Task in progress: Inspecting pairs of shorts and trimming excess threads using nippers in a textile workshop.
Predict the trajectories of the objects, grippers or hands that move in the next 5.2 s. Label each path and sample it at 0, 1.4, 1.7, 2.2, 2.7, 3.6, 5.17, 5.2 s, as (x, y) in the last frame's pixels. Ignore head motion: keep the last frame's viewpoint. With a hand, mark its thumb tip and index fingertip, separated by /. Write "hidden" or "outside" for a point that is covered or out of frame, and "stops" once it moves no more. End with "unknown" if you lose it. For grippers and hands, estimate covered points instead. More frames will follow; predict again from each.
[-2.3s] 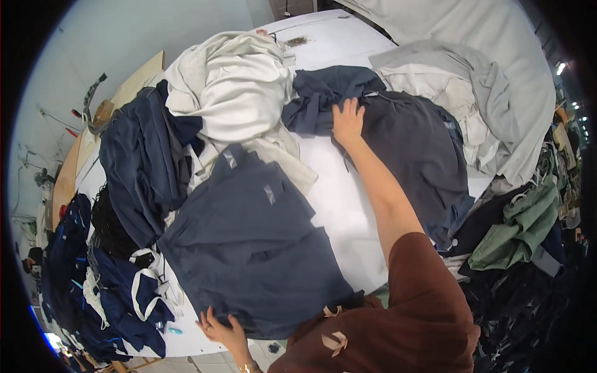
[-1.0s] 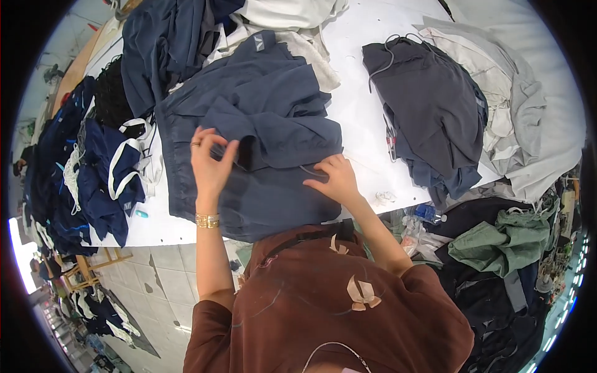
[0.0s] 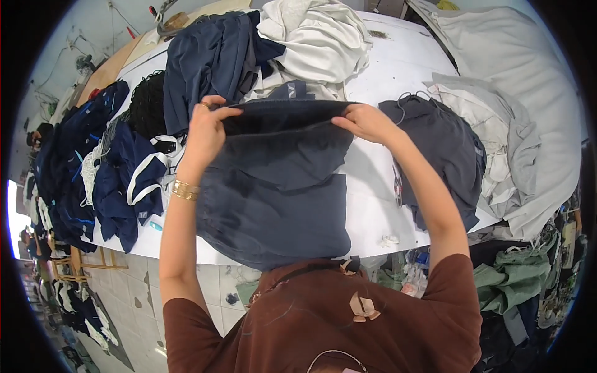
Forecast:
slate blue shorts: (280, 140) (258, 185) (270, 180) stops
charcoal gray shorts: (443, 154) (443, 154) (443, 154) (445, 138) (433, 81) (292, 156) (298, 149) (298, 148)
left hand: (216, 121)/(235, 111) (196, 236)/(172, 234) (218, 228)/(200, 214) (213, 209)/(194, 197) (242, 174)/(263, 168) (265, 182)/(270, 189) (255, 155)/(271, 125) (254, 155)/(270, 125)
right hand: (337, 123)/(354, 127) (193, 145)/(189, 136) (277, 148)/(275, 130) (465, 127)/(468, 122) (485, 71)/(473, 61) (310, 177)/(309, 173) (273, 171)/(281, 163) (266, 185)/(278, 177)

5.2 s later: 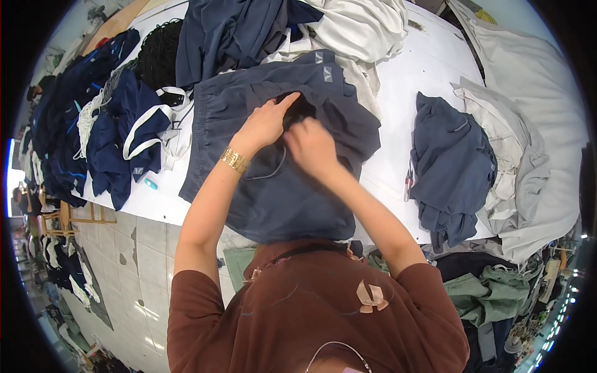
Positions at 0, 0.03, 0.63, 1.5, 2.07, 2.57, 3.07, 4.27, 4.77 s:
charcoal gray shorts: (322, 121) (323, 120) (328, 119) (503, 81) outside (279, 8) stops
slate blue drawstring shorts: (452, 163) (452, 163) (452, 163) (452, 163) (452, 163) (452, 163) (488, 128) (344, 125) (343, 130)
left hand: (275, 118)/(298, 91) (273, 118)/(297, 90) (277, 119)/(297, 94) (506, 123)/(557, 107) (230, 178)/(216, 164) (221, 172)/(215, 162) (292, 158)/(292, 143) (284, 146)/(282, 140) (296, 154)/(288, 156)
right hand: (291, 139)/(301, 132) (281, 153)/(295, 146) (310, 123)/(308, 111) (411, 112)/(469, 74) outside (439, 121)/(463, 123) (518, 106)/(519, 100) (365, 170)/(369, 169) (356, 169)/(359, 160)

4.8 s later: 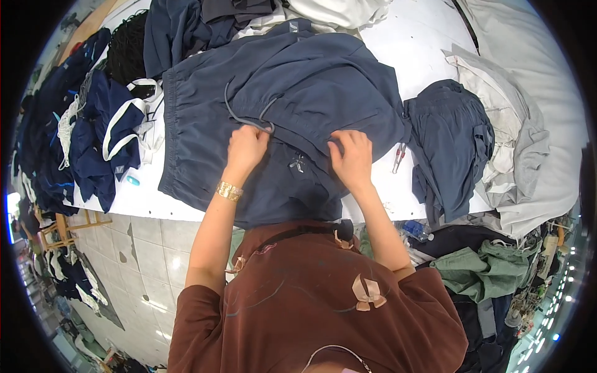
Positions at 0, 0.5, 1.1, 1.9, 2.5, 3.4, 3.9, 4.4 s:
slate blue drawstring shorts: (317, 103) (316, 106) (320, 91) (320, 88) (344, 94) (341, 93) (340, 89) (345, 95)
red-handled thread nippers: (399, 157) (403, 157) (325, 141) (354, 156) (331, 139) (340, 146) (349, 137) (320, 157)
left hand: (271, 133)/(263, 136) (280, 130)/(281, 136) (291, 130)/(294, 136) (308, 123)/(310, 132) (299, 122)/(303, 131) (292, 124)/(299, 132) (305, 129)/(301, 127) (311, 135)/(302, 132)
right hand: (337, 143)/(340, 133) (397, 163)/(410, 157) (317, 142)/(319, 131) (337, 145)/(338, 143) (325, 147)/(336, 137) (329, 139)/(332, 127) (338, 136)/(341, 132) (327, 152)/(327, 140)

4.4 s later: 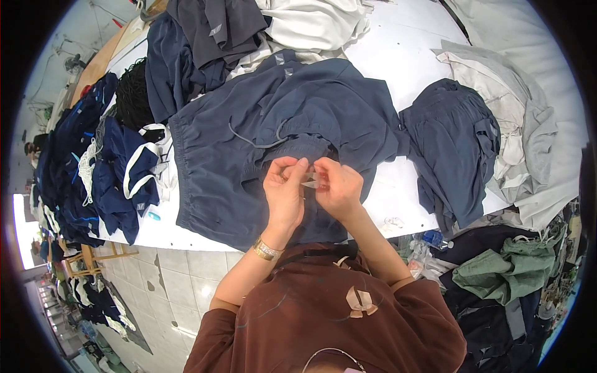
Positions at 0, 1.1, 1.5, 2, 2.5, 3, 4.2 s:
slate blue drawstring shorts: (326, 119) (303, 122) (310, 126) (322, 115) (330, 118) stops
red-handled thread nippers: (312, 182) (343, 165) (344, 169) (331, 156) (318, 165) (342, 163) (327, 166)
left hand: (303, 162)/(295, 160) (315, 156)/(305, 158) (321, 163)/(311, 165) (299, 156)/(296, 143) (304, 162)/(295, 150) (299, 159)/(290, 150) (300, 160)/(287, 155)
right hand: (322, 175)/(318, 165) (327, 155)/(330, 154) (331, 162)/(334, 163) (327, 164)/(330, 157) (317, 173)/(324, 166) (328, 164)/(332, 159) (319, 174)/(331, 170)

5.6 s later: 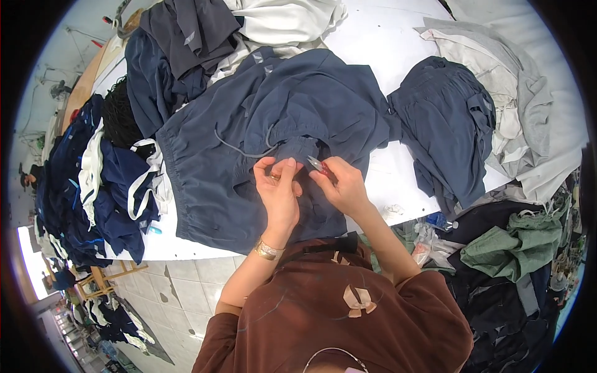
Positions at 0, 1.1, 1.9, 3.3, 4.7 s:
slate blue drawstring shorts: (315, 112) (314, 112) (315, 111) (303, 122) (287, 133)
red-handled thread nippers: (318, 166) (348, 152) (320, 169) (397, 176) (397, 176)
left hand: (289, 161)/(274, 157) (301, 165)/(297, 166) (291, 155)/(291, 161) (322, 191)/(310, 189) (235, 99)/(244, 72)
right hand: (313, 175)/(324, 170) (336, 156)/(340, 161) (312, 176)/(325, 171) (329, 154)/(339, 133) (283, 134)/(277, 135)

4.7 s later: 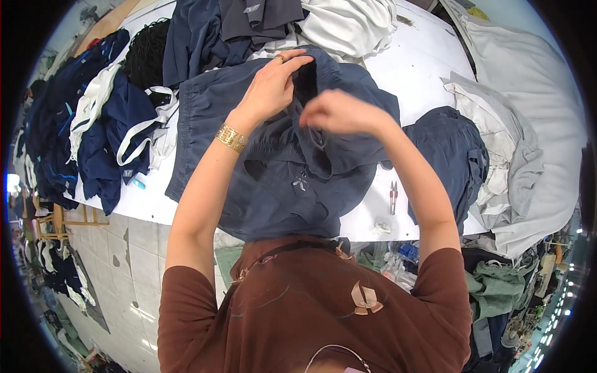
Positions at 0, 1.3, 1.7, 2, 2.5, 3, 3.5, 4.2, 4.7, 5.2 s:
slate blue drawstring shorts: (322, 126) hidden (483, 78) (424, 15) (392, 38) (361, 91) (487, 82) (253, 148) (260, 148) (291, 132)
slate blue shorts: hidden (406, 98) (440, 113) (486, 141) (486, 141) (486, 141) (486, 141) (486, 141) (392, 96) (415, 71)
left hand: (287, 77)/(307, 58) (471, 48)/(460, 23) (464, 122)/(491, 60) outside outside (380, 30)/(374, 50) (443, 211)/(428, 199) (205, 174)/(196, 177) (205, 183)/(186, 178) (226, 118)/(208, 104)

